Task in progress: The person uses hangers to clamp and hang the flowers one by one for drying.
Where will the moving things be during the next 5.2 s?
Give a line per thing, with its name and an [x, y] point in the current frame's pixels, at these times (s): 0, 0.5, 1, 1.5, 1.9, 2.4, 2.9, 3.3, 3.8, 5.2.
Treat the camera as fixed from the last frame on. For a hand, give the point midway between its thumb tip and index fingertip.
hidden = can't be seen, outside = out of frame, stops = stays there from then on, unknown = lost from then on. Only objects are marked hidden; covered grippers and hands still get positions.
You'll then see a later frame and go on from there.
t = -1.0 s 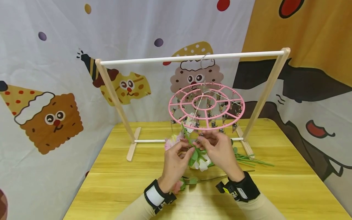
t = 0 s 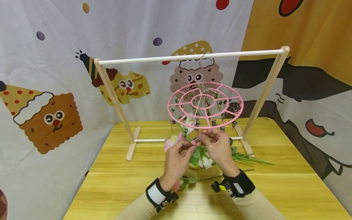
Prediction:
white flower with leafy stem: [200, 156] [201, 156] [200, 155] [197, 154] [195, 151] [191, 148] [186, 147] [183, 145] [183, 145] [194, 147]
pink rose: [180, 184] [180, 184] [180, 184] [180, 184] [180, 184] [180, 184] [180, 184] [180, 184] [180, 184] [199, 180]
left hand: [197, 147] [199, 148] [197, 148] [195, 146] [192, 144] [187, 142] [180, 141] [177, 139] [173, 140] [203, 172]
right hand: [201, 135] [200, 136] [198, 135] [200, 137] [203, 143] [206, 151] [210, 157] [214, 159] [215, 165] [213, 180]

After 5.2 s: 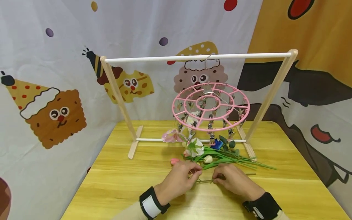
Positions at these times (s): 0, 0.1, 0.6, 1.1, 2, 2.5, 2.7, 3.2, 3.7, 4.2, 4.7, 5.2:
pink rose: [201, 182] [201, 181] [170, 176] [168, 175] [164, 178] [160, 178] [164, 180] [174, 186] [184, 192] [194, 187] [201, 180] [206, 176]
left hand: [205, 173] [205, 175] [206, 174] [206, 175] [202, 175] [195, 172] [196, 172] [198, 170] [202, 164] [203, 157] [203, 153] [203, 151]
right hand: [215, 182] [214, 182] [213, 179] [210, 177] [216, 170] [235, 151] [238, 145] [228, 152] [219, 140] [215, 140] stops

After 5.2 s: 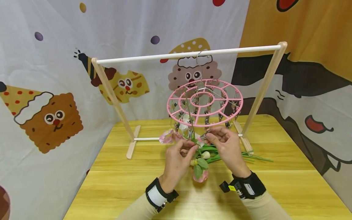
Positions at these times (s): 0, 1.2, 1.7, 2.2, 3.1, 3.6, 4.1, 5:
pink rose: [200, 172] [196, 165] [196, 167] [192, 169] [197, 147] [206, 147] [214, 146] [214, 156]
left hand: [198, 148] [198, 146] [198, 146] [199, 146] [200, 151] [196, 155] [191, 160] [203, 171]
right hand: [209, 134] [206, 135] [205, 134] [204, 134] [207, 134] [211, 135] [229, 141] [242, 152]

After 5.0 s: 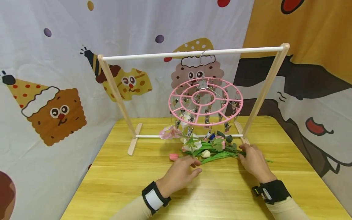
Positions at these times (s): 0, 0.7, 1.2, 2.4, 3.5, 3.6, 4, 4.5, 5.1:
blue rose: [213, 137] [216, 138] [219, 132] [203, 169] [182, 172] [180, 173] [173, 175] [169, 166] [171, 164]
left hand: [203, 169] [219, 168] [223, 155] [213, 160] [193, 167] [191, 166] [182, 160] [167, 151] [167, 149]
right hand: [243, 152] [239, 158] [244, 155] [227, 168] [217, 159] [219, 154] [212, 131] [202, 129] [216, 129]

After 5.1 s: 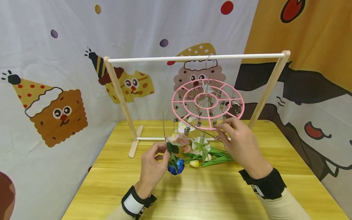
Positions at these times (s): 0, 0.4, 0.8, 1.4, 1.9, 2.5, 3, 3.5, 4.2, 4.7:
blue rose: [176, 166] [182, 167] [189, 167] [200, 167] [207, 167] [216, 168] [215, 168] [213, 167] [216, 166] [219, 160]
left hand: [171, 151] [177, 153] [185, 153] [194, 154] [198, 154] [204, 155] [204, 155] [204, 155] [205, 154] [207, 154]
right hand: [220, 131] [228, 127] [236, 124] [214, 140] [209, 135] [210, 134] [211, 134] [210, 135] [208, 136] [210, 135]

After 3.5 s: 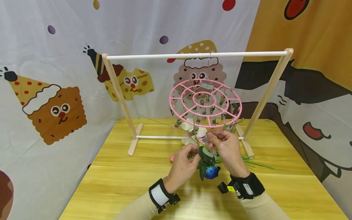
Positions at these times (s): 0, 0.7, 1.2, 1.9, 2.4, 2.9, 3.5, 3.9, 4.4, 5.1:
blue rose: [211, 171] [214, 169] [218, 164] [223, 157] [237, 149] stops
left hand: [203, 155] [204, 153] [206, 154] [201, 157] [193, 161] [189, 165] [184, 170] [187, 171] [192, 166] [183, 160]
right hand: [210, 134] [207, 135] [210, 134] [220, 136] [239, 147] [239, 161] [237, 166] [235, 170] [224, 172] [225, 163]

